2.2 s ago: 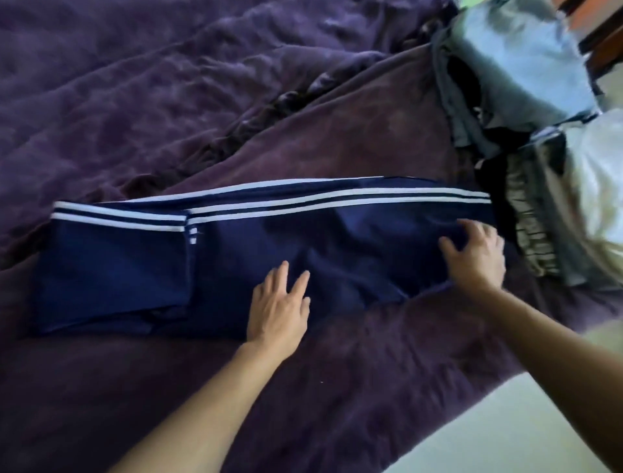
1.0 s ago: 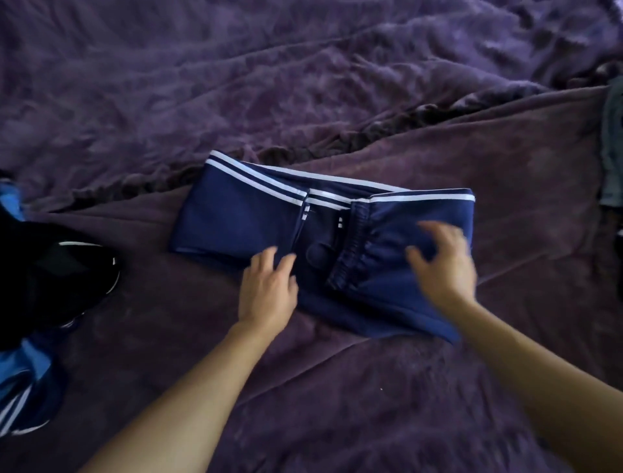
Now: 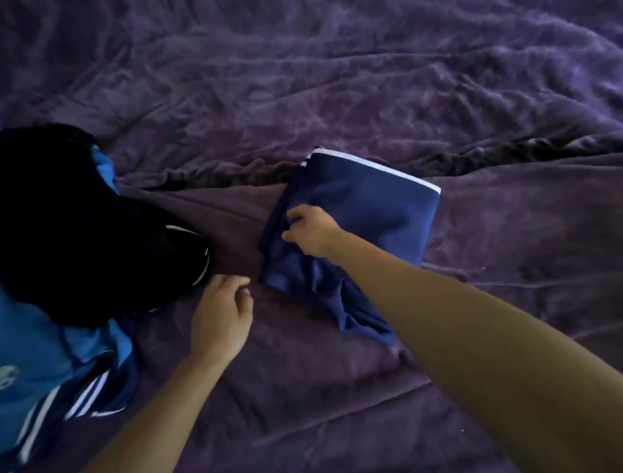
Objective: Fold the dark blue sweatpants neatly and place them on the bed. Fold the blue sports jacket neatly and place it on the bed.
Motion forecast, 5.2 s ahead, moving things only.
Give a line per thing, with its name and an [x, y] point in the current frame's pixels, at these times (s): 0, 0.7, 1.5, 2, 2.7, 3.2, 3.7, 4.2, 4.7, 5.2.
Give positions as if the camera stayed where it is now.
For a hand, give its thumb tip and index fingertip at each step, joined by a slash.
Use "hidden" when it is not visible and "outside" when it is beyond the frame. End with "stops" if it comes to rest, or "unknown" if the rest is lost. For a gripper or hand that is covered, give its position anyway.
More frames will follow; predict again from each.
dark blue sweatpants with white stripes: [355, 229] [350, 239] hidden hidden hidden outside outside outside hidden hidden
left hand: [244, 290]/[247, 279] [336, 180]/[303, 137] [502, 452]/[516, 448] unknown
right hand: [283, 234]/[287, 220] [392, 219]/[399, 190] outside unknown

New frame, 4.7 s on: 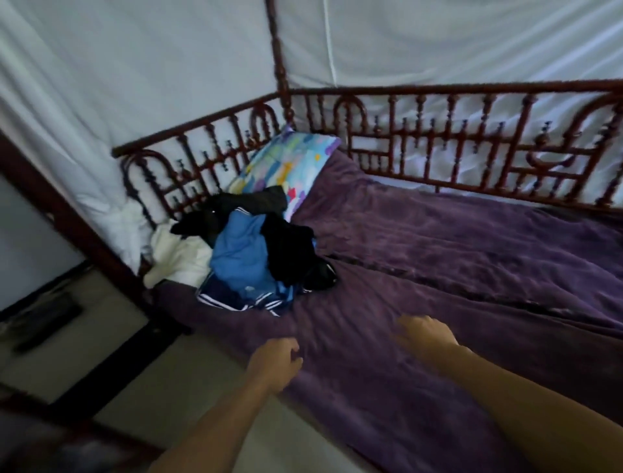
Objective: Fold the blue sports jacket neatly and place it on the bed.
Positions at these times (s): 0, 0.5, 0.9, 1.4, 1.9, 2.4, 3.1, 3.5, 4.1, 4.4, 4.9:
blue sports jacket with navy sleeves: [241, 261] [241, 261] [241, 261] [243, 269] [237, 230] [242, 196] [222, 187] [190, 179] [201, 164] [215, 165] [328, 260]
left hand: [302, 357]/[299, 349] [199, 320]/[196, 326] [180, 313]/[180, 317] [197, 305]/[200, 306] [202, 238]/[204, 237] [197, 161]/[196, 164] [183, 91]/[183, 95] [167, 67]/[165, 72] [153, 83]/[156, 86] [199, 61]/[201, 69] [375, 168]/[379, 169]
right hand: [396, 335]/[399, 329] [274, 296]/[276, 295] [254, 304]/[260, 304] [254, 302]/[254, 296] [223, 182]/[223, 188] [221, 110]/[221, 115] [248, 134]/[252, 124] [207, 143]/[211, 147] [180, 101]/[181, 97] [198, 109]/[202, 109] [385, 274]/[393, 282]

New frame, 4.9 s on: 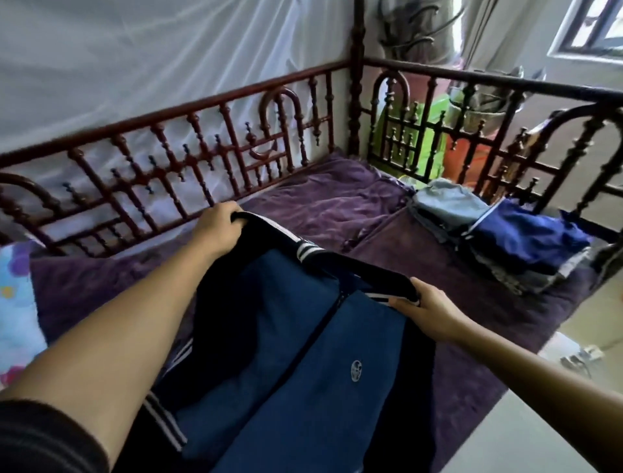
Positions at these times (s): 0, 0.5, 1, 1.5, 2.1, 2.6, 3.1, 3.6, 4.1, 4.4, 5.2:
blue sports jacket with navy sleeves: [292, 361] [403, 300] [390, 315] [381, 322] [378, 333] [373, 327] [373, 327] [374, 328] [375, 328] [370, 330] [376, 331]
left hand: [242, 218]/[242, 218] [388, 221]/[384, 220] [321, 316]/[310, 312] [292, 286]/[292, 290] [273, 316]/[269, 317] [287, 345]/[268, 353] [294, 444]/[286, 439] [388, 453]/[387, 463] [321, 394]/[309, 395] [344, 440]/[322, 423] [317, 422]/[305, 421]
right hand: [388, 299]/[397, 298] [473, 269]/[481, 273] [410, 278]/[402, 268] [371, 254]/[369, 253] [367, 268]/[363, 262] [375, 297]/[365, 285] [437, 359]/[426, 350] [456, 401]/[444, 386] [424, 322]/[419, 316] [451, 356]/[447, 351] [407, 314]/[406, 306]

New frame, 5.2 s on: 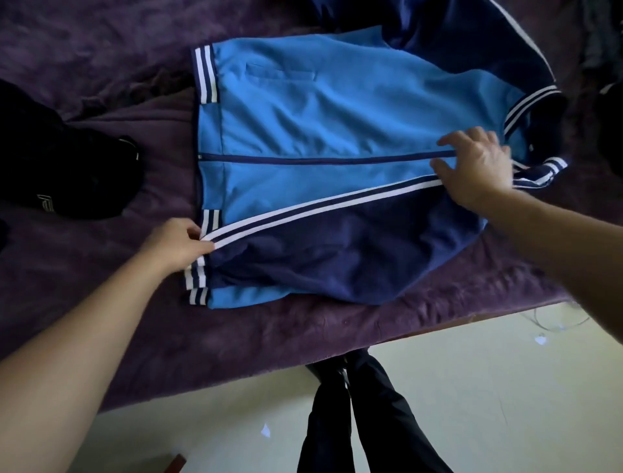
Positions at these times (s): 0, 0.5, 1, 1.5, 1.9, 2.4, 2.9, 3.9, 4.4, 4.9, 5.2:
blue sports jacket with navy sleeves: [365, 166] [364, 165] [370, 153] [381, 147] [372, 170] [381, 146] [376, 149] [375, 145] [362, 152] [374, 161] [376, 212]
left hand: [211, 245]/[200, 237] [260, 280]/[251, 257] [319, 189]/[312, 161] [327, 102]/[320, 101] outside [313, 70]/[314, 70] [296, 10]/[278, 13] [188, 76]/[190, 70] [268, 87]/[258, 31] [222, 145]/[233, 124] [247, 299]/[267, 254]
right hand: [432, 160]/[440, 146] [396, 306]/[392, 303] [447, 136]/[448, 129] [434, 5]/[442, 6] [440, 186]/[403, 167] [469, 58]/[461, 39] outside [403, 107]/[398, 103] [402, 57]/[405, 43] [452, 124]/[446, 110] [459, 246]/[448, 227]

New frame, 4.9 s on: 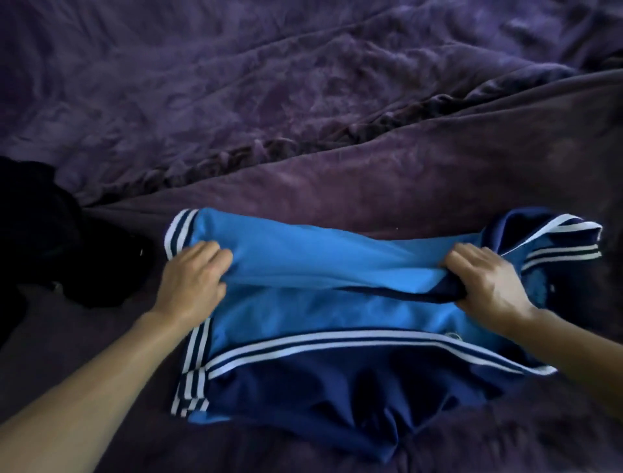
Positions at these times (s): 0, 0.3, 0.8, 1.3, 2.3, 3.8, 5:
blue sports jacket with navy sleeves: [360, 317] [367, 341] [350, 343] [322, 366] [318, 361] [195, 362] [233, 351]
left hand: [207, 282]/[218, 268] [221, 424]/[247, 375] [345, 412]/[371, 385] [287, 374]/[291, 362] [315, 305]/[327, 279] [130, 338]/[142, 315] [201, 296]/[186, 275]
right hand: [453, 283]/[447, 267] [454, 401]/[443, 376] [548, 337]/[563, 363] [425, 374]/[426, 322] [364, 395]/[361, 345] [196, 356]/[204, 325] [242, 296]/[264, 251]

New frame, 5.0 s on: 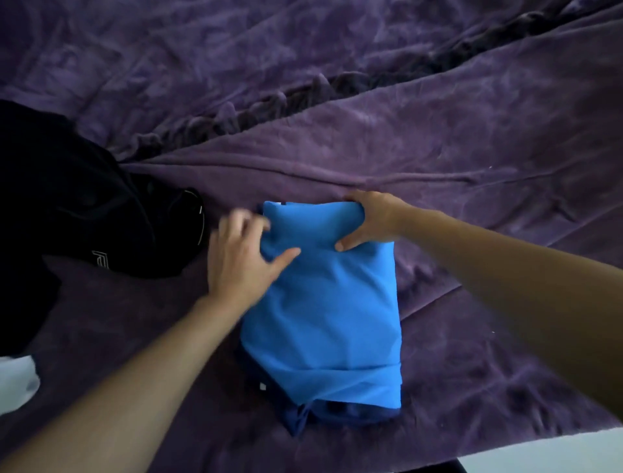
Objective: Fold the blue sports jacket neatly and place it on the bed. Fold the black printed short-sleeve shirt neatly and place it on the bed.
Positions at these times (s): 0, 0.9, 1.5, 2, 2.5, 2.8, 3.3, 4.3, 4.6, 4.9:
blue sports jacket with navy sleeves: [326, 312] outside hidden hidden outside outside outside hidden hidden hidden
left hand: [298, 246]/[268, 227] [413, 383]/[425, 345] unknown
right hand: [335, 248]/[343, 201] [541, 426]/[528, 355] unknown

